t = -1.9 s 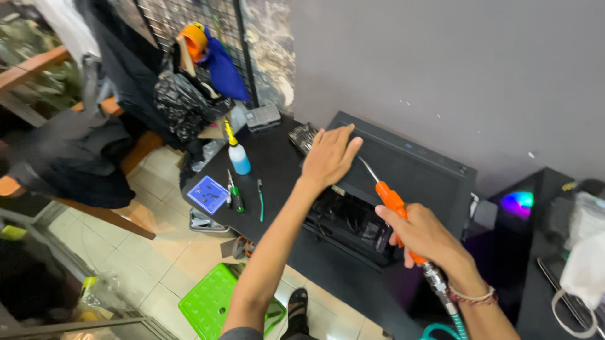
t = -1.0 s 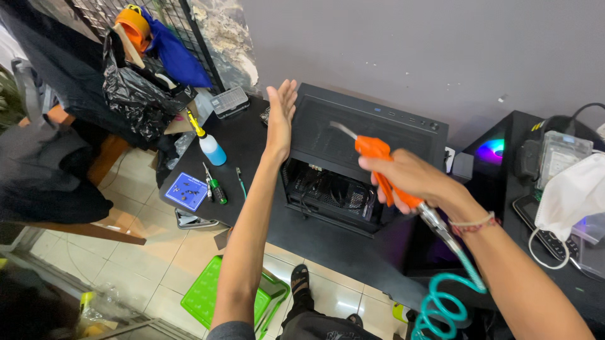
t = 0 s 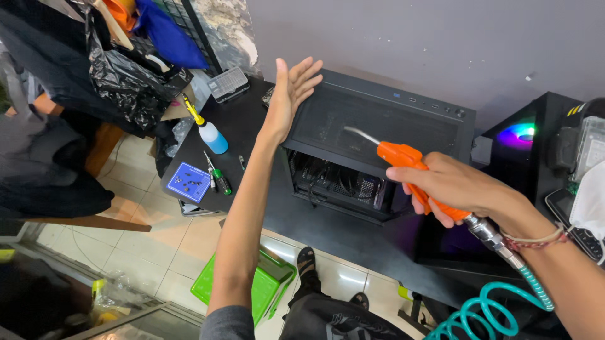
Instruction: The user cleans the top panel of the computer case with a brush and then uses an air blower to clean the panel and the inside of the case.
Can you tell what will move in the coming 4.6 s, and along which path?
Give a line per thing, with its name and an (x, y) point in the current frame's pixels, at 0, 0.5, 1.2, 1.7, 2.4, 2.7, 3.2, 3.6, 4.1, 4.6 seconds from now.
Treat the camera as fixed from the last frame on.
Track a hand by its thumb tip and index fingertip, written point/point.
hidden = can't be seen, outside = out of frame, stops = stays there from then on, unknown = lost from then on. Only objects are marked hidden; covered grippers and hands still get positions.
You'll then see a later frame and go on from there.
orange air blow gun with teal coiled hose: (409, 164) (477, 179) (519, 184) (525, 193) (520, 222) (519, 203) (487, 204) (387, 234) (357, 201) (331, 197)
left hand: (280, 64)/(313, 58) (377, 87)/(390, 86) (401, 98)/(371, 70) (442, 161)/(434, 125) (443, 163)/(428, 119) (443, 166)/(427, 122) (386, 123)/(363, 86) (363, 143)/(341, 110) (363, 147)/(333, 109) (361, 137)/(306, 89)
right hand: (390, 171)/(423, 211) (455, 184)/(476, 224) (496, 186)/(502, 218) (501, 196)/(510, 234) (500, 223)/(516, 262) (496, 204)/(506, 247) (467, 205)/(467, 248) (384, 229)/(363, 240) (364, 192)/(349, 211) (335, 186)/(322, 208)

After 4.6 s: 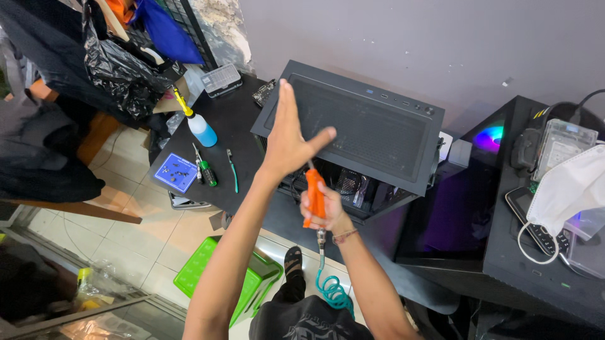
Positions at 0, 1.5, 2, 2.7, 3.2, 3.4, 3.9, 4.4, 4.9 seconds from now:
orange air blow gun with teal coiled hose: (315, 193) (369, 199) (367, 203) (369, 209) (373, 226) (376, 221) (363, 217) (342, 202) (321, 191)
left hand: (337, 131)/(288, 83) (316, 110)/(307, 93) (335, 121)/(324, 102) (341, 126)/(327, 107) (360, 140)/(341, 105) (359, 139)/(338, 105) (361, 137)/(337, 107) (242, 102)/(240, 85) (244, 101)/(247, 83)
right hand: (319, 182)/(306, 204) (380, 192)/(363, 209) (378, 195)/(361, 211) (379, 203)/(367, 225) (381, 222)/(367, 241) (384, 218)/(373, 240) (371, 211)/(359, 232) (346, 190)/(333, 211) (325, 179)/(311, 200)

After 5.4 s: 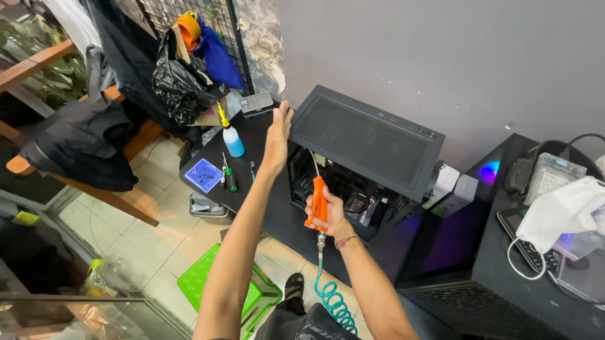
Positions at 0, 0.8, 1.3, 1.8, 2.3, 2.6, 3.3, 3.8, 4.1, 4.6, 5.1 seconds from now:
orange air blow gun with teal coiled hose: (319, 198) (358, 222) (371, 234) (363, 213) (358, 204) (341, 196) (319, 198) (337, 223) (328, 229) (374, 238) (375, 194)
left hand: (275, 110)/(284, 101) (366, 145)/(370, 129) (399, 155)/(398, 136) (403, 184)/(400, 148) (385, 163)/(365, 130) (362, 156)/(338, 124) (342, 149)/(312, 118) (342, 148)/(310, 119) (344, 149)/(312, 120) (361, 159)/(319, 121) (357, 160)/(319, 121)
right hand: (323, 186)/(308, 203) (366, 211)/(349, 226) (381, 223)/(362, 238) (374, 203)/(355, 209) (351, 201)/(349, 206) (335, 193)/(332, 198) (305, 197)/(304, 202) (330, 222)/(328, 227) (314, 230)/(312, 232) (356, 235)/(354, 238) (362, 182)/(358, 204)

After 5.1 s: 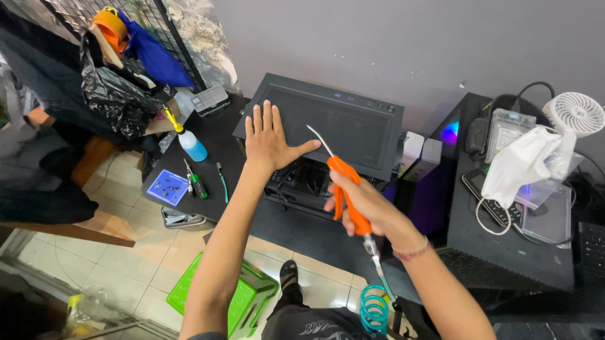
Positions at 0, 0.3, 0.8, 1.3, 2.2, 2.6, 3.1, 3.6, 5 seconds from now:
orange air blow gun with teal coiled hose: (346, 179) (344, 158) (382, 193) (394, 223) (391, 251) (379, 256) (368, 258) (360, 265) (365, 269)
black open-sided computer case: (320, 140) (320, 140) (320, 140) (320, 140) (305, 139) (288, 135) (289, 132) (283, 134) (283, 134)
left hand: (322, 146)/(275, 110) (315, 136)/(274, 110) (344, 150)/(317, 117) (349, 160)/(329, 126) (364, 185)/(354, 151) (322, 185)/(320, 151) (316, 185)/(313, 180) (297, 190)/(296, 197) (316, 191)/(288, 182)
right hand: (330, 170)/(330, 192) (327, 145)/(328, 169) (372, 177)/(363, 199) (389, 211)/(377, 224) (382, 239)/(371, 257) (370, 244)/(360, 264) (355, 251)/(353, 267) (348, 263)/(353, 280) (353, 266)/(356, 286)

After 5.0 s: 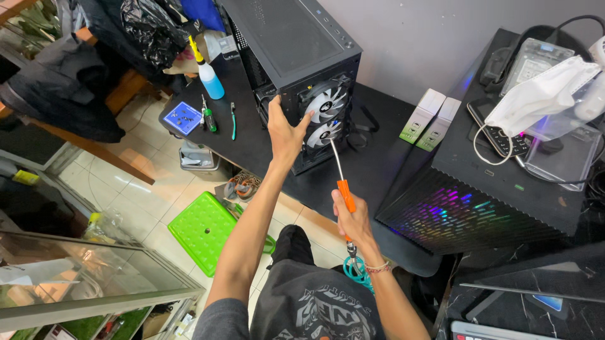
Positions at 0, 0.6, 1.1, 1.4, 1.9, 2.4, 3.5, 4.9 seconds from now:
orange air blow gun with teal coiled hose: (347, 198) (349, 173) (336, 207) (346, 211) (348, 212) (342, 203) (352, 178) (333, 189)
black open-sided computer case: (291, 66) (291, 66) (291, 66) (291, 66) (291, 66) (291, 66) (285, 69) (292, 80)
left hand: (311, 112)/(283, 94) (310, 115)/(283, 95) (297, 127)/(282, 110) (293, 131)/(285, 122) (320, 142)/(287, 116) (311, 142)/(284, 116) (348, 77)/(333, 56) (264, 96)/(257, 74)
right hand: (334, 191)/(335, 214) (336, 167)/(334, 188) (323, 200)/(324, 221) (334, 204)/(335, 227) (336, 204)/(339, 228) (329, 198)/(333, 217) (340, 167)/(336, 186) (320, 178)/(323, 209)

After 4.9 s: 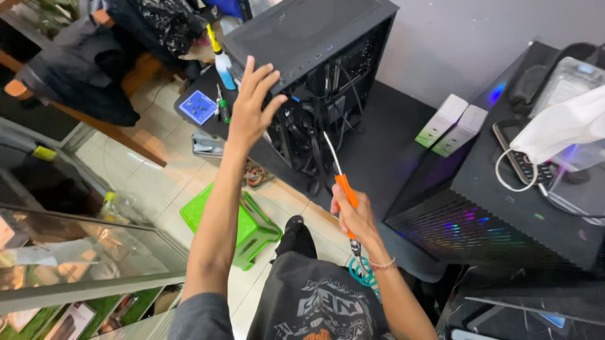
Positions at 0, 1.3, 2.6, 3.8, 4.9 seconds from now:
orange air blow gun with teal coiled hose: (347, 195) (338, 211) (347, 191) (374, 184) (347, 142)
black open-sided computer case: (312, 80) (305, 80) (305, 80) (308, 67) (303, 56)
left hand: (284, 98)/(278, 75) (282, 130)/(281, 144) (291, 123)/(290, 133) (334, 91)/(319, 79) (272, 73)/(260, 60)
right hand: (335, 184)/(335, 214) (326, 202)/(330, 226) (337, 178)/(334, 205) (366, 171)/(360, 197) (338, 129)/(334, 153)

